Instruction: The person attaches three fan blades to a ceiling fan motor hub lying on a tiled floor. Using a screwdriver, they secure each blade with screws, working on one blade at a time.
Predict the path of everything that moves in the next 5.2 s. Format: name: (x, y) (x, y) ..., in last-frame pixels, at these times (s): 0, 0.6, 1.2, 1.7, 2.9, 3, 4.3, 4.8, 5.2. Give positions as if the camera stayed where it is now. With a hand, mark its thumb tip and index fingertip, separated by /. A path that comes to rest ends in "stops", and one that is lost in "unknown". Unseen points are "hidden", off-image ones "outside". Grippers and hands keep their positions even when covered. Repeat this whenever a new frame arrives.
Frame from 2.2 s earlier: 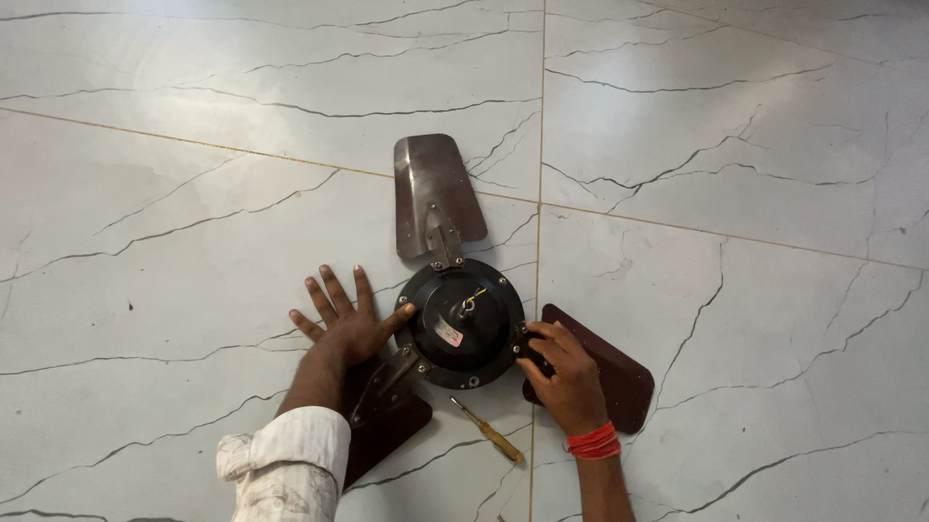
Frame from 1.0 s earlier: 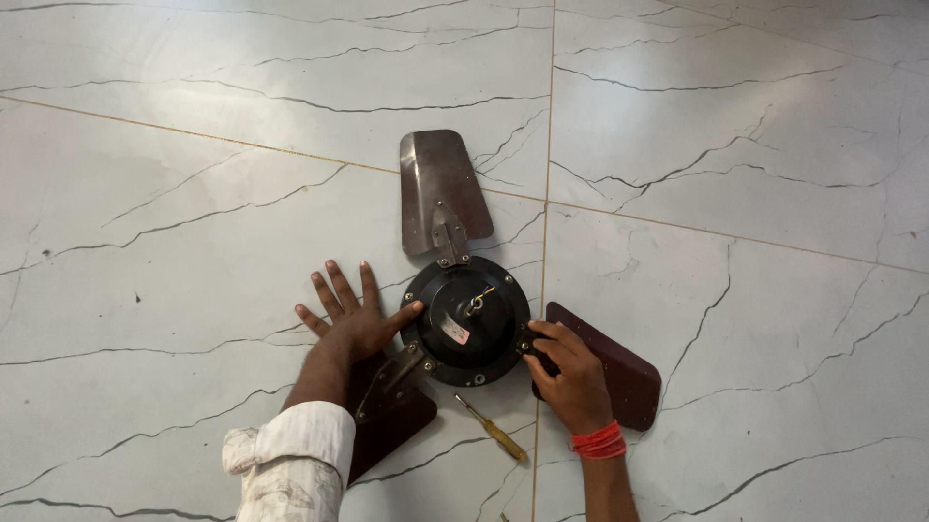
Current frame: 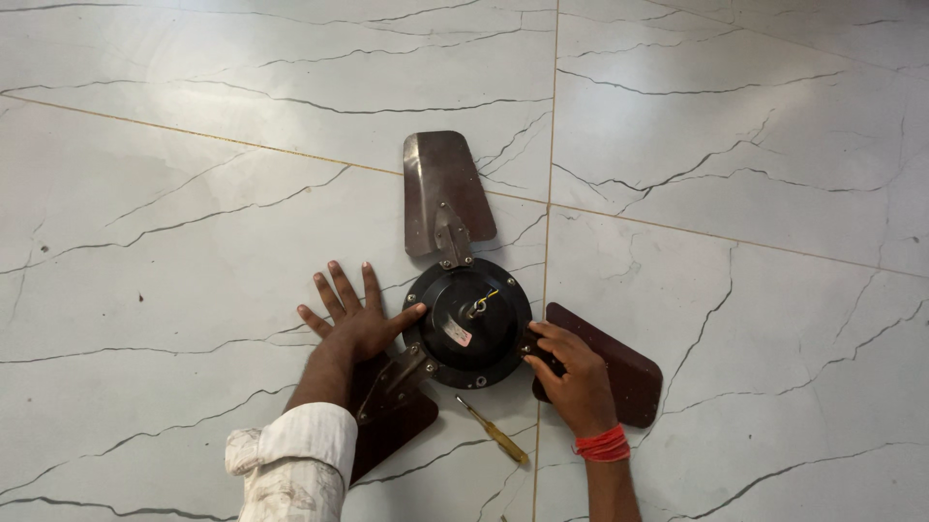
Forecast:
yellow-handled screwdriver: (495, 432) (495, 432) (495, 432) (495, 432) (471, 423) (481, 439) (564, 356) (559, 343) (555, 342)
right hand: (528, 357)/(536, 342) (524, 354)/(534, 344) (529, 351)/(538, 338) (524, 351)/(529, 343) (484, 437)/(478, 426) (495, 443)/(490, 436) (564, 359)/(576, 334) (563, 345)/(583, 312) (558, 346)/(572, 314)

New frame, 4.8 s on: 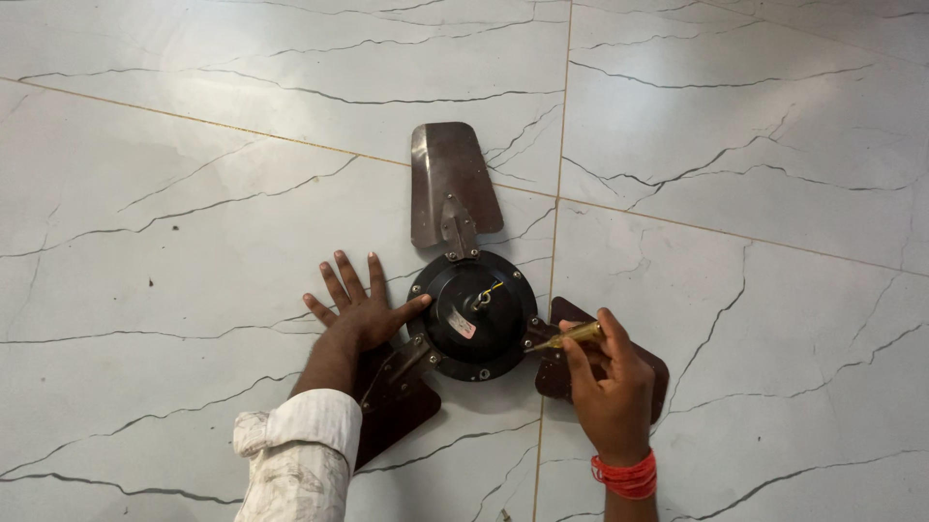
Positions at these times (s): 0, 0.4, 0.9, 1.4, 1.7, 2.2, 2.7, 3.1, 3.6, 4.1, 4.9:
yellow-handled screwdriver: (568, 338) (563, 336) (559, 338) (557, 339) (553, 342) (552, 344) (547, 347) (546, 346) (546, 346) (546, 347) (547, 359)
right hand: (571, 340)/(593, 307) (566, 341)/(581, 309) (572, 340)/(573, 311) (557, 343)/(576, 324) (565, 342)/(567, 328) (573, 342)/(571, 330) (565, 350)/(565, 348) (558, 350)/(563, 352) (553, 349)/(561, 344) (554, 353)/(561, 357) (547, 371)/(556, 388)

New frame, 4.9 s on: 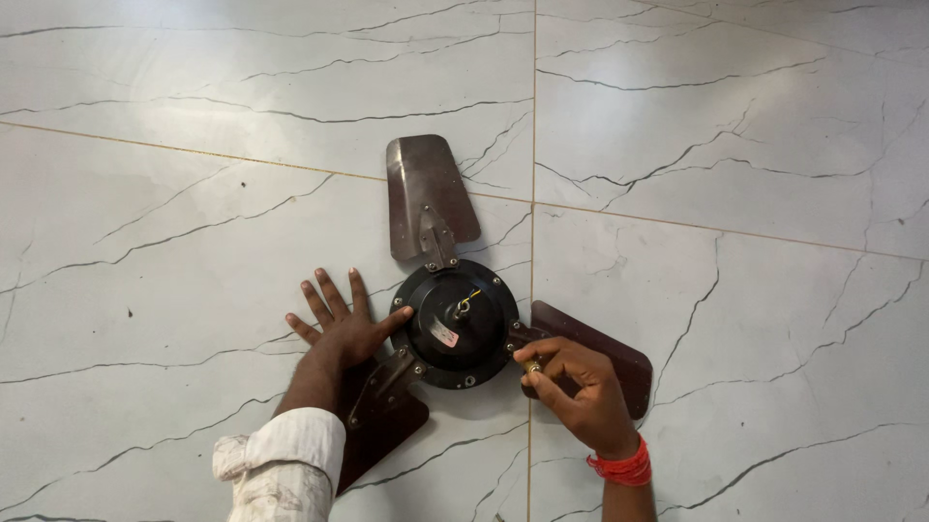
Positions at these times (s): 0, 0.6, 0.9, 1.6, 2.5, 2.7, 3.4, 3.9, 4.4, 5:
yellow-handled screwdriver: (530, 364) (535, 355) (534, 352) (531, 348) (532, 344) (532, 341) (552, 325) (549, 325) (547, 325) (541, 328)
right hand: (531, 376)/(542, 392) (530, 361)/(557, 381) (537, 355)/(533, 353) (543, 351)/(556, 357) (548, 349)/(547, 349) (543, 348)/(544, 344) (577, 330)/(573, 327) (570, 330)/(567, 325) (568, 330)/(565, 327) (552, 336)/(558, 332)

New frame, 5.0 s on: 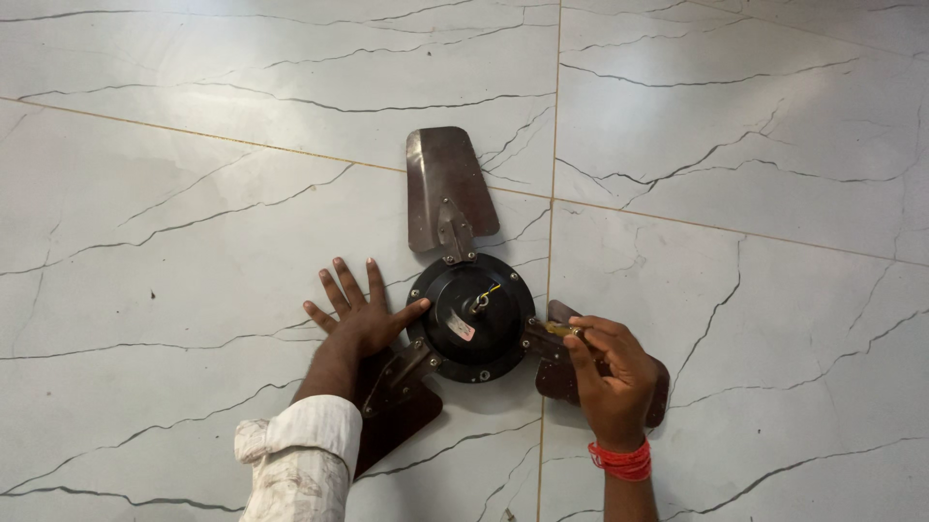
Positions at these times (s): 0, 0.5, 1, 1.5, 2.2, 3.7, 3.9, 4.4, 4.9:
right hand: (570, 336)/(576, 332) (568, 336)/(568, 312) (566, 334)/(568, 316) (557, 338)/(564, 317) (559, 336)/(568, 318) (571, 331)/(575, 307) (564, 328)/(573, 314) (569, 330)/(576, 311) (572, 332)/(582, 306)

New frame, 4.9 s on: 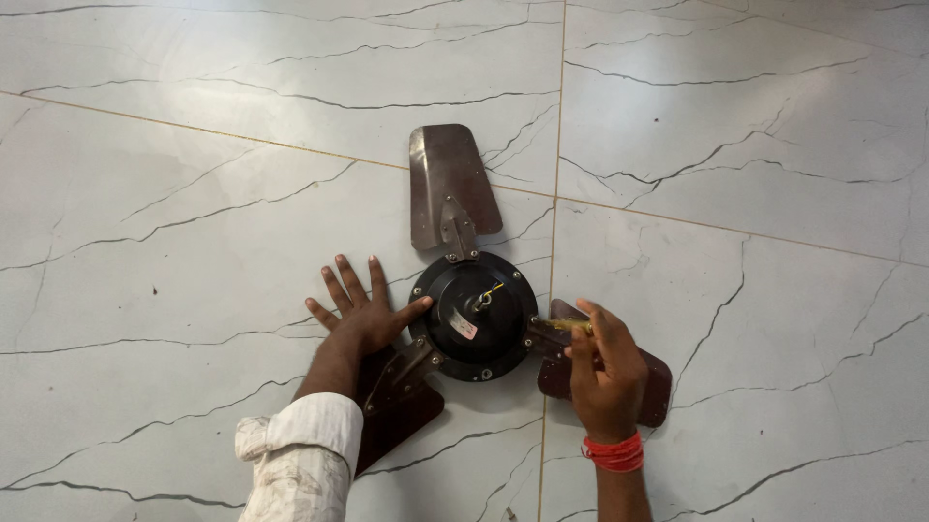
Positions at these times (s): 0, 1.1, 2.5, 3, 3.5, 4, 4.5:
right hand: (576, 329)/(586, 303) (583, 327)/(587, 304) (570, 328)/(580, 306) (566, 330)/(583, 304) (560, 326)/(590, 303) (569, 327)/(605, 295) (568, 328)/(593, 300)

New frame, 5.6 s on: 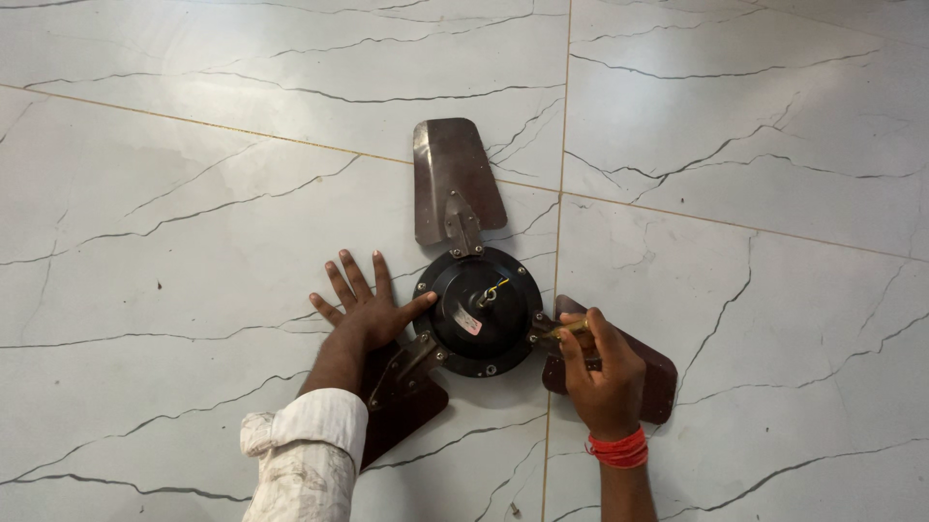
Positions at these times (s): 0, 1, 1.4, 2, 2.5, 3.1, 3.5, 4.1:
yellow-handled screwdriver: (566, 331) (556, 335) (561, 335) (563, 329) (553, 332) (558, 335) (562, 331) (565, 398)
right hand: (566, 332)/(584, 309) (567, 332)/(576, 319) (558, 332)/(574, 324) (573, 331)/(579, 301) (561, 335)/(562, 317) (565, 335)/(575, 310) (571, 334)/(581, 307) (548, 403)/(554, 387)

